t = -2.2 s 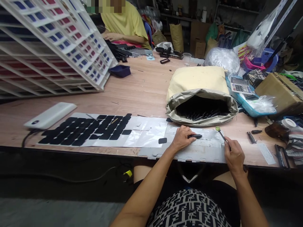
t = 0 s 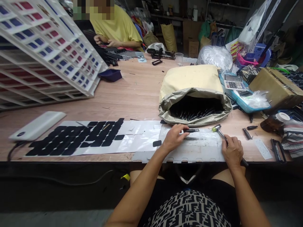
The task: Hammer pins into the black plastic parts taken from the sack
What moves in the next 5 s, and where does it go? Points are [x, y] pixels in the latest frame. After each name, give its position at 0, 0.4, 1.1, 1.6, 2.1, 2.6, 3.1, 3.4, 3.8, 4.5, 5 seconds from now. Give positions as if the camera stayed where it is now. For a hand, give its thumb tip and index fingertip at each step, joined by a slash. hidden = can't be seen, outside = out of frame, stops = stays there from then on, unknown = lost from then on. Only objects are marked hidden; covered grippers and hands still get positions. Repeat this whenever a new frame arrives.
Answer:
small yellow-faced hammer: [227, 141] [226, 140] [206, 146] [225, 139] [231, 139] [230, 139] [230, 140] [230, 140] [230, 140] [230, 140] [203, 146]
black plastic part: [190, 131] [190, 138] [189, 137] [190, 137] [190, 138] [192, 176] hidden hidden hidden hidden hidden
black plastic part: hidden hidden hidden hidden hidden hidden hidden hidden [183, 112] [188, 137] [188, 136]
left hand: [188, 131]/[189, 129] [188, 139]/[189, 137] [189, 139]/[190, 136] [189, 139]/[189, 137] [190, 138]/[190, 136] [190, 178]/[195, 175] [192, 177]/[194, 174] [195, 140]/[195, 141] [186, 111]/[181, 112] [190, 141]/[189, 136] [190, 138]/[191, 136]
right hand: [225, 140]/[225, 136] [224, 140]/[222, 135] [205, 147]/[202, 141] [224, 139]/[223, 135] [230, 139]/[230, 135] [229, 138]/[229, 135] [229, 139]/[229, 135] [229, 139]/[229, 135] [229, 139]/[229, 135] [228, 139]/[228, 135] [203, 147]/[200, 142]

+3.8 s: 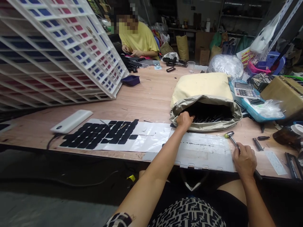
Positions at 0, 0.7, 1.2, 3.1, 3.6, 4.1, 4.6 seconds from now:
small yellow-faced hammer: [239, 149] [238, 150] [211, 153] [240, 150] stops
black plastic part: [192, 117] [196, 143] [195, 141] hidden hidden hidden hidden
black plastic part: hidden hidden hidden hidden hidden [189, 115] [194, 143]
left hand: [194, 117]/[190, 117] [197, 146]/[197, 142] [197, 144]/[198, 142] unknown
right hand: [238, 148]/[238, 144] [237, 148]/[236, 143] [211, 155]/[207, 149] [239, 150]/[239, 146] stops

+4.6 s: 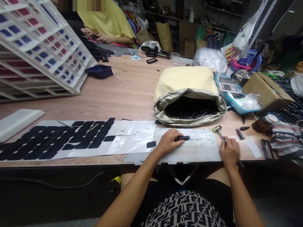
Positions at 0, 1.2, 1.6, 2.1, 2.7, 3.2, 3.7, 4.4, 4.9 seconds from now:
small yellow-faced hammer: [225, 142] [199, 145] [209, 142] [221, 141] [221, 141] [221, 140] [221, 141] [221, 139] [194, 148]
black plastic part: [182, 138] [181, 137] [182, 137] [182, 151] hidden hidden hidden hidden hidden
black plastic part: hidden hidden hidden hidden hidden hidden [188, 109] [184, 138] [183, 138]
left hand: [183, 140]/[183, 137] [183, 140]/[184, 136] [182, 140]/[184, 137] [183, 155]/[186, 152] [190, 178]/[193, 175] [184, 107]/[189, 104] [186, 111]/[188, 109] [184, 141]/[186, 135] [184, 141]/[184, 125]
right hand: [225, 141]/[224, 137] [199, 147]/[195, 140] [210, 143]/[207, 138] [221, 140]/[220, 136] [221, 140]/[220, 136] [221, 141]/[220, 136] [221, 140]/[220, 136] [220, 141]/[218, 135] [196, 148]/[191, 142]

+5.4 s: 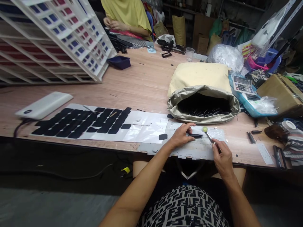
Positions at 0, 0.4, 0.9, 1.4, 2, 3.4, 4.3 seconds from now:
small yellow-faced hammer: [214, 144] [235, 140] [234, 140] [233, 140] [233, 140] [210, 146] [227, 139]
black plastic part: [194, 136] [195, 135] [190, 174] hidden hidden hidden hidden
left hand: [193, 138]/[196, 126] [195, 137]/[196, 135] [191, 175]/[193, 174] [204, 143]/[204, 141] [197, 112]/[195, 111] [194, 138]/[195, 135] [194, 137]/[195, 135]
right hand: [215, 144]/[212, 139] [234, 140]/[234, 135] [233, 140]/[233, 136] [232, 140]/[233, 136] [232, 141]/[232, 136] [210, 148]/[206, 141] [227, 141]/[225, 136]

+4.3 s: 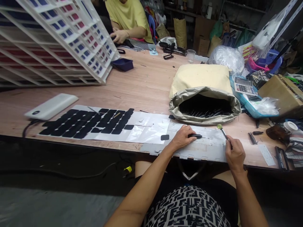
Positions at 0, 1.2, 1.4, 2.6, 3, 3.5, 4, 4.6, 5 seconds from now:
small yellow-faced hammer: [228, 140] [235, 142] [235, 143] [216, 146] [211, 148] [227, 142] [233, 141] stops
black plastic part: hidden hidden hidden [195, 138] [195, 138] [195, 138] [197, 145] hidden hidden
left hand: [195, 138]/[197, 135] [206, 156]/[207, 154] [199, 112]/[196, 112] [197, 141]/[196, 138] [196, 140]/[196, 138] [196, 141]/[196, 138] [198, 148]/[198, 148] [196, 174]/[196, 173] [188, 112]/[185, 111]
right hand: [228, 142]/[226, 136] [234, 142]/[234, 137] [234, 143]/[234, 138] [218, 147]/[215, 140] [212, 149]/[208, 143] [227, 143]/[225, 137] [233, 139]/[232, 134] stops

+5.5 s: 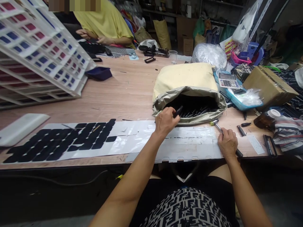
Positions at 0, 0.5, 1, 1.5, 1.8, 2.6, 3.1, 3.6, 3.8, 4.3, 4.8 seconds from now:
small yellow-faced hammer: [223, 134] [223, 134] [198, 144] [201, 146] [220, 135] [224, 137] [224, 137] [224, 137] [224, 137] [224, 136] [198, 145]
black plastic part: [178, 112] [185, 137] [184, 137] [183, 136] [185, 137] [186, 167] hidden hidden hidden hidden hidden
black plastic part: hidden hidden hidden hidden hidden hidden hidden hidden [181, 108] [182, 137] [183, 137]
left hand: [177, 117]/[176, 115] [184, 140]/[184, 136] [185, 140]/[185, 136] [184, 140]/[185, 136] [184, 140]/[184, 137] [183, 168]/[187, 166] [183, 144]/[185, 141] [177, 109]/[175, 110] [182, 112]/[180, 111] [183, 141]/[183, 136] [183, 140]/[183, 136]
right hand: [222, 134]/[222, 129] [223, 133]/[222, 129] [198, 145]/[194, 140] [202, 145]/[198, 140] [220, 136]/[218, 131] [224, 137]/[223, 132] [223, 137]/[223, 132] [224, 137]/[223, 132] [224, 136]/[223, 132] [224, 136]/[223, 132] [199, 145]/[195, 141]

